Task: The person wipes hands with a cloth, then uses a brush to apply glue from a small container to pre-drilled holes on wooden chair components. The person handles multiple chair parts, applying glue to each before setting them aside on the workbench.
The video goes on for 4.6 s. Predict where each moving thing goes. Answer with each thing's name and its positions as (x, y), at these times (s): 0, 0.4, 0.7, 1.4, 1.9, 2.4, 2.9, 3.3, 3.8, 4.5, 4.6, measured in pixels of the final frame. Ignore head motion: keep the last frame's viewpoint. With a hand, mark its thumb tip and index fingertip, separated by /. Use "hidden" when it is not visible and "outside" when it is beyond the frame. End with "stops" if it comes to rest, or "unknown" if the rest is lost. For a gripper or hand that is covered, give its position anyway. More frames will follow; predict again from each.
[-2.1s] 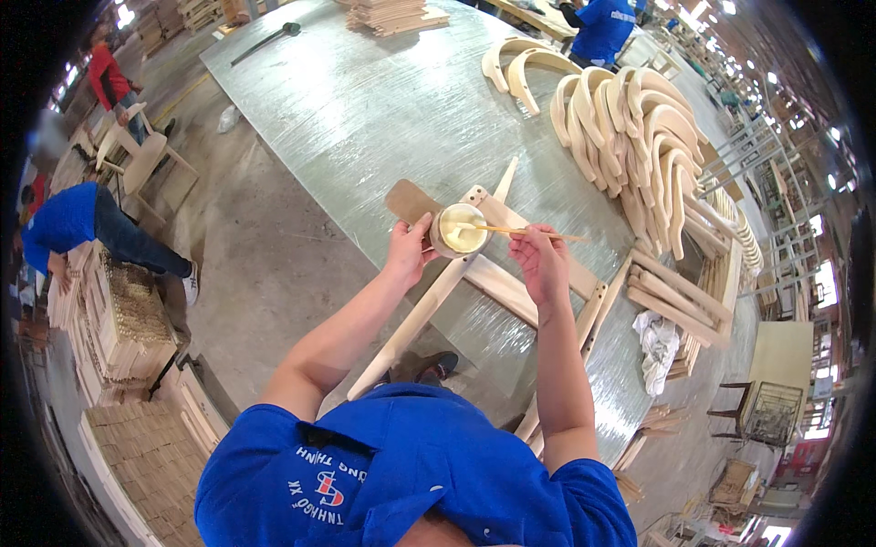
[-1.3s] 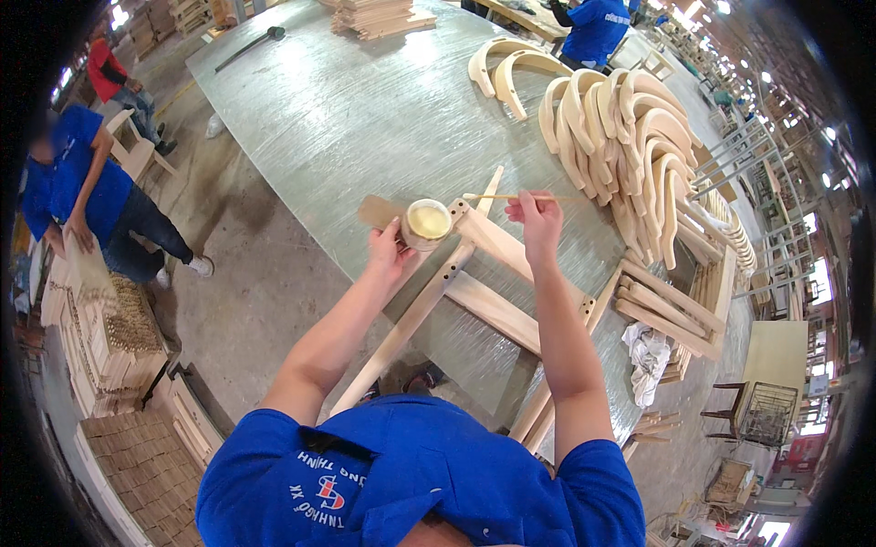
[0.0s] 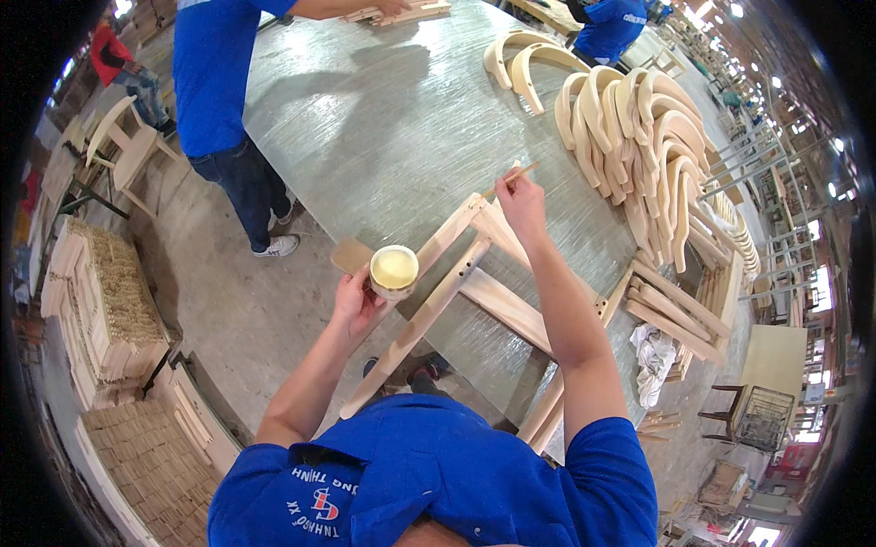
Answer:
small glue container with brown flap: (393, 272) (400, 275) (406, 274) (425, 263) (450, 270) (389, 274) (392, 278) (393, 280) (395, 280) (395, 289) (396, 289)
thin glue brush: (511, 179) (509, 171) (510, 179) (495, 268) (515, 280) (513, 275) (509, 265) (501, 255) (497, 252) (482, 265) (478, 268)
left hand: (368, 263)/(377, 261) (375, 266)/(382, 265) (380, 264)/(386, 264) (391, 250)/(395, 246) (418, 258)/(421, 254) (360, 268)/(363, 266) (364, 272)/(368, 270) (366, 273)/(371, 271) (366, 273)/(370, 271) (366, 280)/(371, 278) (366, 281)/(371, 278)
right hand: (499, 179)/(504, 182) (490, 178)/(495, 179) (495, 181)/(502, 183) (507, 261)/(505, 261) (527, 271)/(519, 280) (505, 266)/(507, 274) (499, 261)/(504, 266) (489, 254)/(495, 258) (488, 250)/(496, 256) (473, 268)/(479, 267) (470, 271)/(475, 267)

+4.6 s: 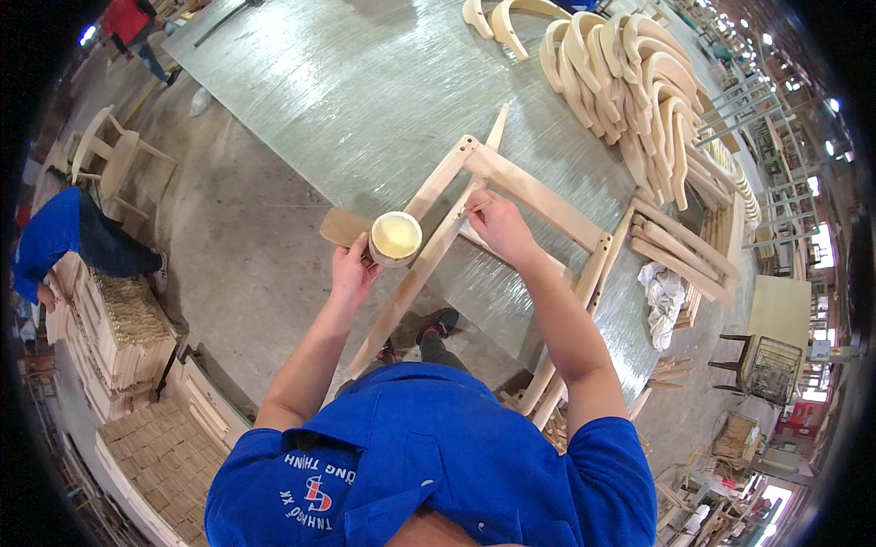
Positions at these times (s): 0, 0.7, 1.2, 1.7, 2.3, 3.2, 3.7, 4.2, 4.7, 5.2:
small glue container with brown flap: (394, 238) (489, 255) (583, 282) (544, 278) (530, 283) (525, 285) (530, 289) (531, 292) (570, 283) (592, 287)
thin glue brush: (476, 206) (564, 269) (628, 311) (641, 263) (648, 249) (637, 231) (644, 252) (634, 243) (638, 300) (647, 318)
left hand: (362, 233)/(368, 231) (460, 236)/(462, 228) (563, 266)/(562, 259) (527, 264)/(525, 261) (511, 268)/(509, 264) (505, 267)/(505, 262) (512, 270)/(511, 267) (511, 275)/(511, 270) (552, 262)/(549, 253) (577, 271)/(576, 265)
right hand: (468, 210)/(473, 206) (565, 258)/(561, 268) (636, 303)/(630, 310) (651, 257)/(646, 264) (645, 241)/(646, 250) (630, 227)/(635, 232) (641, 244)/(641, 253) (619, 245)/(625, 241) (633, 291)/(628, 298) (651, 313)/(648, 316)

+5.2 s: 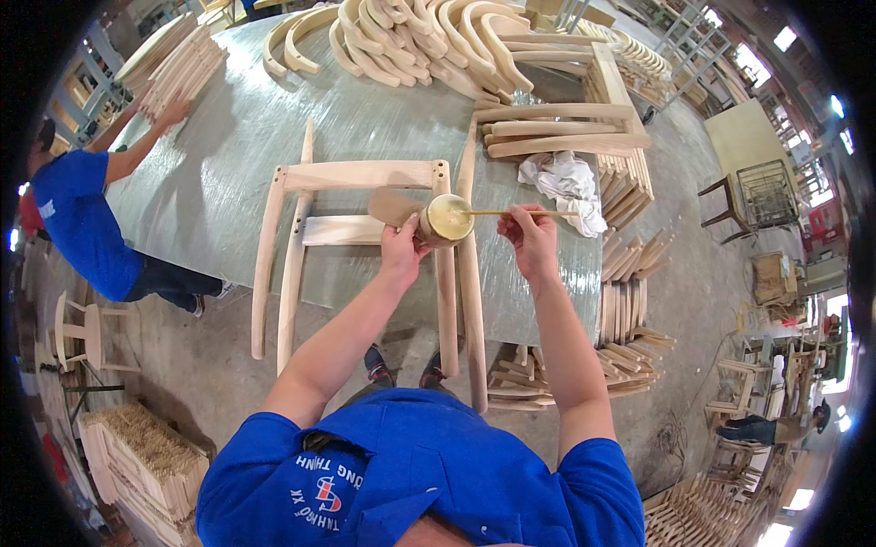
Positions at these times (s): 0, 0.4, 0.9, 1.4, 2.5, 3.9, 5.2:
small glue container with brown flap: (446, 219) (442, 225) (403, 255) (399, 258) (401, 265) (575, 238) (581, 236)
thin glue brush: (517, 212) (528, 200) (501, 209) (499, 201) (493, 204) (588, 259) hidden
U-shaped wooden chair front leg frame: (361, 175) (361, 175) (361, 175) (361, 175) (361, 175) (361, 175) (285, 178)
H-shaped wooden chair back leg frame: (370, 231) (370, 231) (370, 231) (370, 231) (370, 231) (370, 231) (296, 228)
left hand: (416, 214)/(417, 209) (413, 219)/(414, 216) (375, 251)/(376, 247) (371, 255)/(374, 250) (373, 259)/(375, 255) (562, 212)/(559, 216) (236, 330)/(227, 322)
right hand: (518, 204)/(518, 209) (531, 190)/(530, 200) (490, 209)/(500, 211) (487, 201)/(498, 203) (481, 206)/(491, 209) (602, 290)/(601, 280) (364, 312)/(385, 292)

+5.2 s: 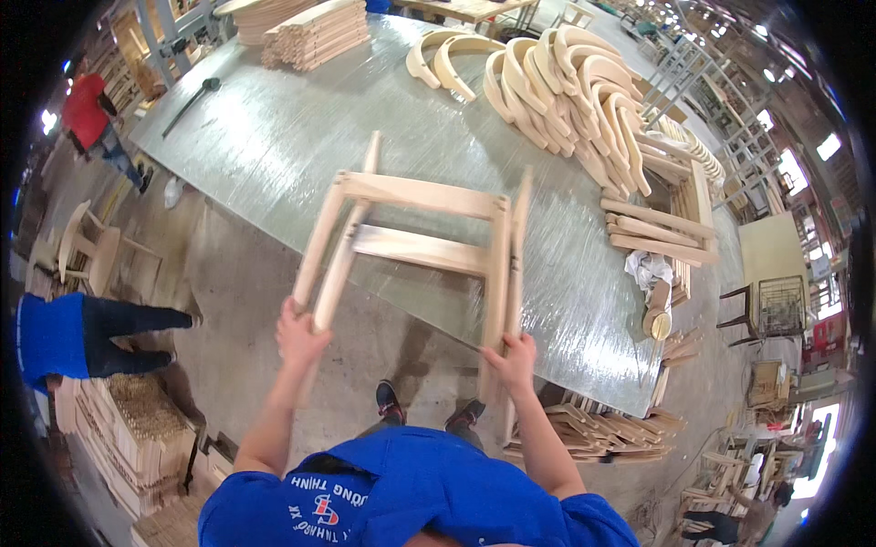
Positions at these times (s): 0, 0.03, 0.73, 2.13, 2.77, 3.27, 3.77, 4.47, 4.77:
U-shaped wooden chair front leg frame: (422, 194) (402, 187) (336, 116) stops
H-shaped wooden chair back leg frame: (427, 250) (409, 242) (322, 155) stops
H-shaped wooden chair back leg frame: hidden hidden hidden (601, 456) (605, 515) (606, 478) (599, 398) (480, 267) (487, 262)
left hand: (330, 336)/(315, 324) (313, 323)/(298, 312) (435, 347)/(437, 340) (529, 438)/(529, 429) (497, 433)/(498, 423) (530, 462)/(554, 422) (461, 390)/(450, 360) (413, 322)/(393, 315) (431, 293)/(408, 271)
right hand: (487, 351)/(506, 337) (470, 339)/(489, 325) (492, 383)/(490, 376) (575, 451)/(583, 448) (666, 528)/(673, 527) unknown

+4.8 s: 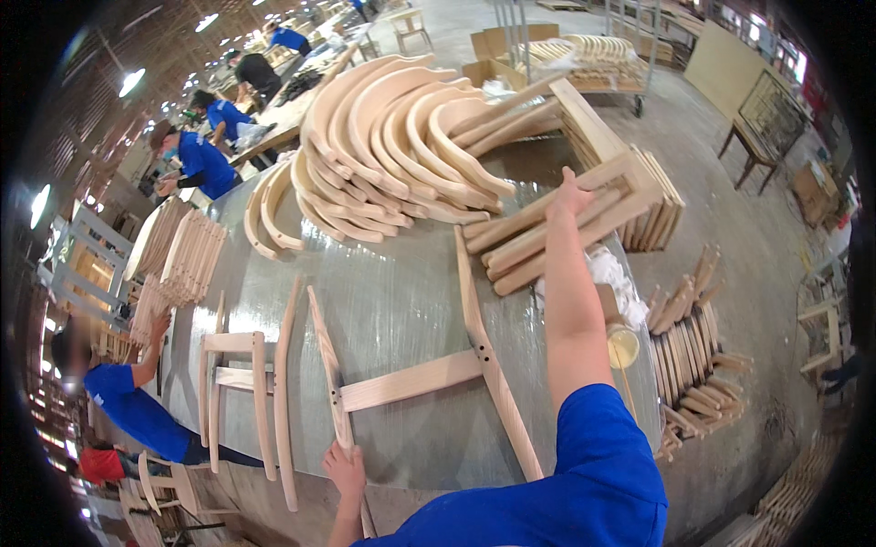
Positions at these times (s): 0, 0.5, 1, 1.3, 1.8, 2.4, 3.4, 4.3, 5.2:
small glue container with brown flap: (619, 346) (619, 346) (619, 346) (619, 346) (619, 346) (619, 346) (574, 376) (322, 457) (299, 428)
thin glue brush: (628, 387) (628, 387) (628, 387) (628, 387) (628, 387) (628, 387) (623, 368) (355, 434) (325, 398)
U-shaped wooden chair front leg frame: (595, 126) (519, 34) (436, 66) (179, 372) (361, 354) (372, 348) stops
left hand: (359, 450)/(334, 443) (362, 445)/(338, 436) (400, 397)/(309, 372) (260, 462)/(245, 443) (336, 473)/(334, 464) (435, 407)/(436, 395) (547, 357)/(561, 360) (319, 446)/(330, 439) (300, 428)/(309, 419)
right hand: (567, 163)/(588, 170) (533, 121)/(549, 107) (224, 339)/(225, 307) (320, 376)/(282, 349) (486, 425)/(498, 397) (617, 399)/(602, 393) (622, 363)/(625, 363) (363, 423)/(366, 422) (328, 386)/(331, 387)

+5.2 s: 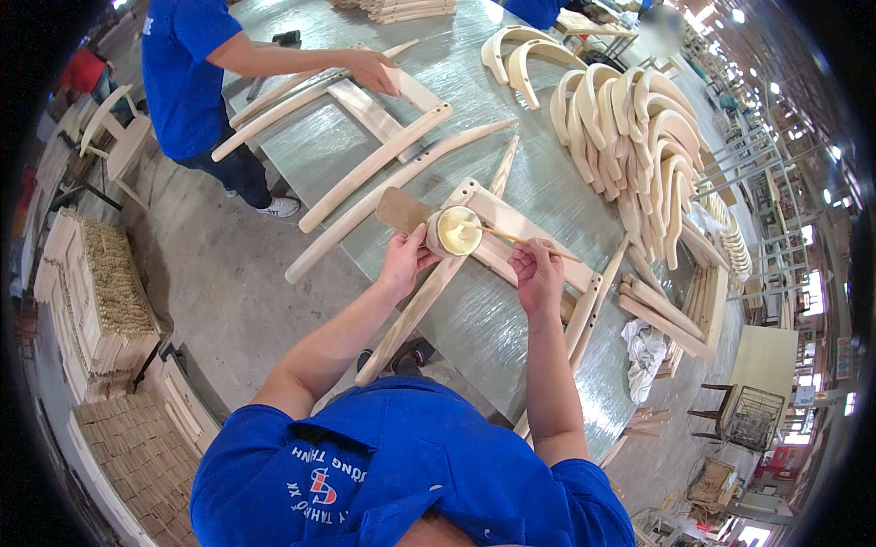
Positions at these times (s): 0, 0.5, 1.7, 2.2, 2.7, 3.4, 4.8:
small glue container with brown flap: (456, 231) (466, 211) (396, 235) (399, 235) (397, 241) (397, 244) (400, 259)
thin glue brush: (521, 242) (508, 218) (500, 166) (504, 158) (496, 168) (484, 170) (507, 221)
left hand: (421, 224)/(433, 225) (433, 205)/(442, 208) (369, 236)/(382, 237) (369, 238)/(381, 238) (368, 241)/(379, 243) (368, 246)/(381, 246) (369, 257)/(382, 257)
right hand: (535, 238)/(532, 240) (530, 213)/(525, 223) (494, 164)/(502, 170) (489, 162)/(497, 165) (485, 167)/(493, 173) (474, 171)/(483, 172) (510, 217)/(511, 219)

